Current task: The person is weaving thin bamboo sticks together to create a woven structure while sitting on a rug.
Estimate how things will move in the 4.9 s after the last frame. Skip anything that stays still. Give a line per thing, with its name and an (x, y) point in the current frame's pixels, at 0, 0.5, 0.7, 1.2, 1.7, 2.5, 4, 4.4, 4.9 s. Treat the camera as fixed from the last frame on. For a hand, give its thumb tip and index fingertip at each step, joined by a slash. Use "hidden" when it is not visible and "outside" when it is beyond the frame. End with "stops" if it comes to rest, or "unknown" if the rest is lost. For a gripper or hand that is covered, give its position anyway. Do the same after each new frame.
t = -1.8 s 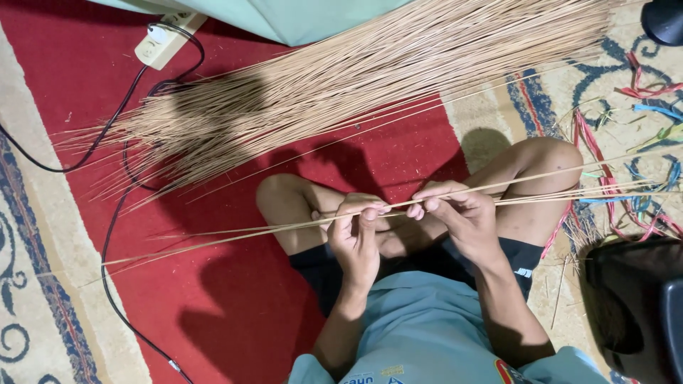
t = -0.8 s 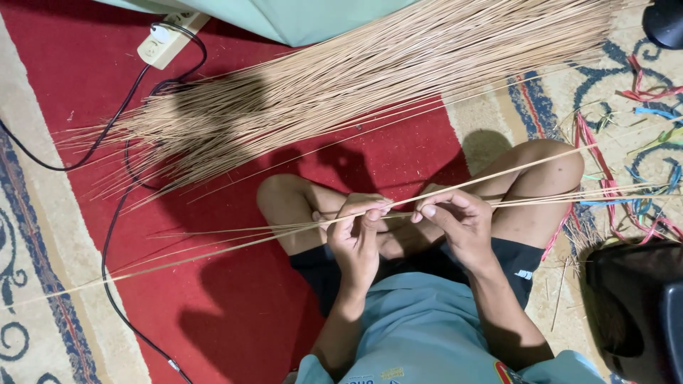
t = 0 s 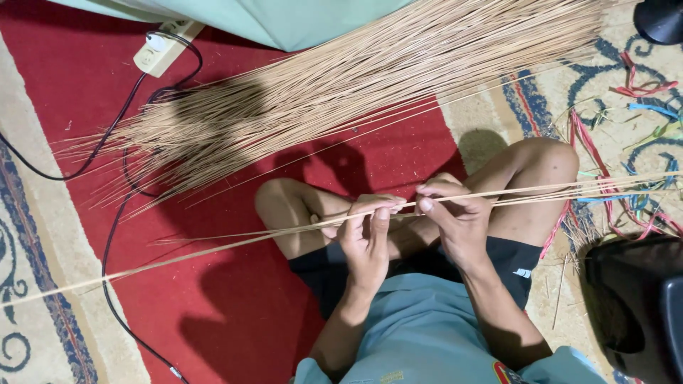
thin bamboo stick: (336, 220) (371, 202) (372, 202) (372, 205) (346, 209) (330, 215) (299, 213) (282, 214) (276, 219)
left hand: (384, 204)/(393, 203) (374, 199)/(377, 198) (373, 200)/(373, 200) (385, 200)/(385, 199) (385, 197)/(387, 199) (377, 202)/(388, 202) (384, 192)/(389, 189) (379, 191)/(384, 190) (368, 200)/(372, 198)
right hand: (420, 200)/(421, 190) (441, 186)/(442, 169) (441, 186)/(449, 166) (438, 189)/(447, 171) (443, 182)/(442, 173) (406, 211)/(409, 207) (455, 176)/(461, 166) (459, 175)/(459, 168) (488, 174)/(475, 168)

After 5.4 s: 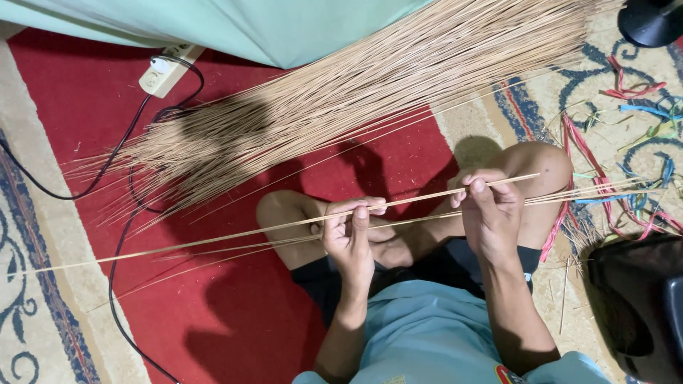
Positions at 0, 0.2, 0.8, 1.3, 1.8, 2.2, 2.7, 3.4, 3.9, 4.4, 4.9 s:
thin bamboo stick: (275, 228) (275, 228) (261, 234) (248, 239) (246, 238) (254, 236) (255, 235) (253, 229) (282, 242) (275, 232) (252, 240)
left hand: (361, 206)/(364, 203) (363, 206)/(366, 204) (377, 204)/(377, 202) (393, 206)/(386, 201) (367, 208)/(383, 197) (344, 212)/(379, 207) (391, 205)/(396, 203) (385, 202)/(390, 198) (367, 208)/(388, 202) (358, 205)/(377, 201) (386, 205)/(407, 205)
right hand: (476, 180)/(469, 180) (473, 179)/(468, 172) (481, 174)/(475, 171) (460, 188)/(447, 188) (471, 182)/(456, 185) (480, 180)/(470, 184) (435, 203)/(429, 202) (449, 191)/(444, 187) (452, 183)/(445, 193) (475, 194)/(479, 153) (457, 190)/(451, 206)

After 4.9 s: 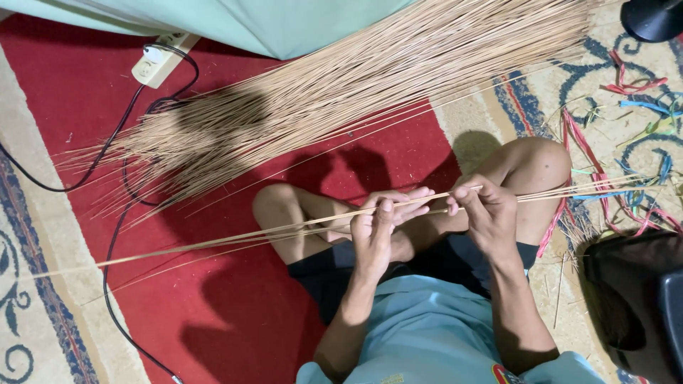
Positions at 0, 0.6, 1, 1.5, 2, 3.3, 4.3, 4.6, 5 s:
thin bamboo stick: (248, 235) (247, 232) (256, 237) (254, 235) (264, 218) (333, 222) hidden hidden hidden
thin bamboo stick: (381, 129) (381, 129) (381, 129) (381, 129) (381, 129) (381, 129) (378, 129) (377, 143) (446, 172)
left hand: (385, 200)/(405, 201) (377, 201)/(395, 201) (374, 200)/(386, 196) (383, 199)/(392, 193) (336, 196)/(357, 190) (364, 219)/(358, 201) (330, 162)/(325, 151) (338, 164)/(333, 161) (352, 203)/(353, 199)
right hand: (456, 186)/(450, 202) (457, 183)/(446, 190) (453, 192)/(449, 184) (478, 173)/(448, 186) (518, 162)/(489, 176) (445, 208)/(444, 206) (436, 201)/(437, 187) (430, 194)/(429, 186) (423, 170)/(409, 181)

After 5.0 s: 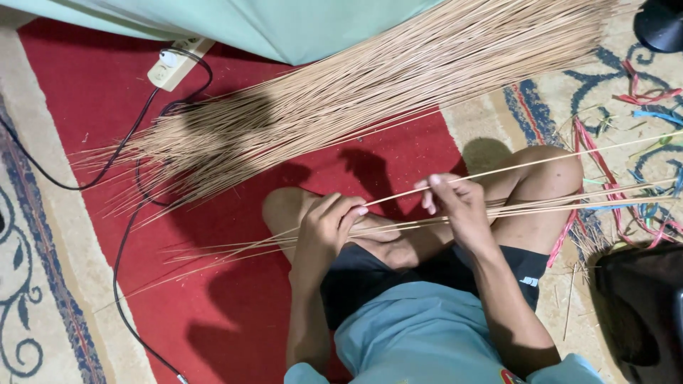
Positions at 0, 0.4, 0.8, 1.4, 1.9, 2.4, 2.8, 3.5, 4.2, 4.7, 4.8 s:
thin bamboo stick: (459, 180) (472, 193) (493, 176) (485, 184) (529, 214) (527, 219) (536, 193) (526, 200) (518, 195) stops
left hand: (364, 208)/(365, 204) (346, 215)/(354, 218) (306, 215)/(303, 215) (264, 214)/(279, 211) (345, 207)/(363, 203) (341, 206)/(359, 200) (377, 206)/(397, 203) (372, 218)/(383, 212) (380, 226)/(381, 228) (372, 220)/(375, 225) (367, 227)/(374, 230)
right hand: (435, 177)/(421, 187) (489, 179)/(490, 173) (539, 165)/(537, 156) (536, 173)/(542, 164) (441, 196)/(447, 196) (436, 190)/(438, 187) (454, 182)/(461, 174) (422, 204)/(415, 207) (427, 208)/(416, 214) (429, 206)/(418, 211) (431, 205)/(420, 209)

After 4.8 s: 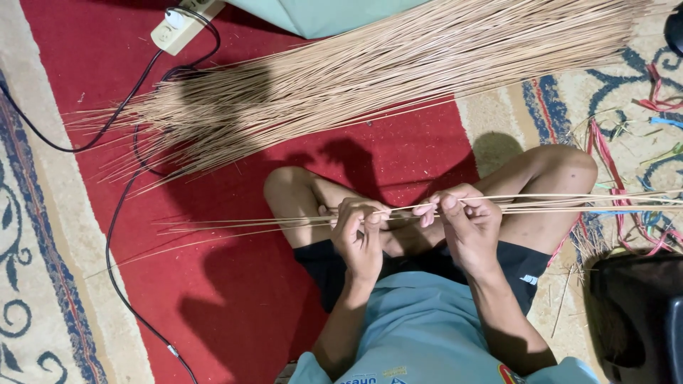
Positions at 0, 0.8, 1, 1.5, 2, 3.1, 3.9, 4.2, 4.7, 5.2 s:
thin bamboo stick: (539, 195) (543, 194) (542, 199) (542, 203) (547, 202) (529, 214) (517, 212) (524, 213) (521, 212) (513, 213)
left hand: (378, 213)/(385, 217) (391, 224)/(393, 219) (398, 223)/(396, 220) (387, 208)/(390, 211) (402, 214)/(400, 211) (406, 207)/(404, 209) (404, 205)/(404, 205) (412, 209)/(410, 206) (405, 206)/(406, 207) (400, 206)/(402, 208)
right hand: (446, 195)/(433, 199) (443, 198)/(432, 206) (434, 205)/(424, 212) (432, 203)/(422, 206) (433, 201)/(422, 208) (429, 201)/(425, 194) (428, 203)/(424, 196) (433, 202)/(424, 195) (440, 202)/(429, 193) (431, 203)/(423, 196)

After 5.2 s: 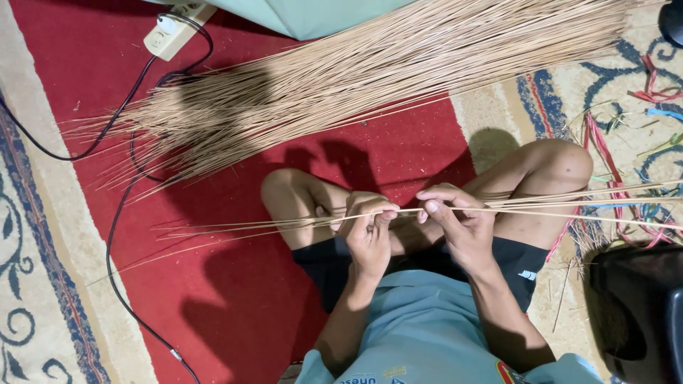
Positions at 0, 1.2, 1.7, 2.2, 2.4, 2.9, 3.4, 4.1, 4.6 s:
thin bamboo stick: (507, 210) (506, 209) (503, 207) (503, 202) (488, 200) (461, 199) (434, 195) (405, 198) (375, 196)
left hand: (394, 206)/(397, 208) (412, 209)/(406, 202) (390, 208)/(405, 205) (374, 199)/(392, 200) (375, 197)/(393, 198) (384, 200)/(401, 202) (348, 198)/(368, 196) (352, 199)/(376, 198) (368, 198)/(389, 197)
right hand: (426, 202)/(418, 196) (424, 199)/(418, 195) (426, 200)/(419, 193) (444, 195)/(439, 172) (440, 190)/(436, 169) (445, 191)/(442, 168) (457, 187)/(454, 168) (480, 184)/(472, 165) (489, 179)/(487, 157)

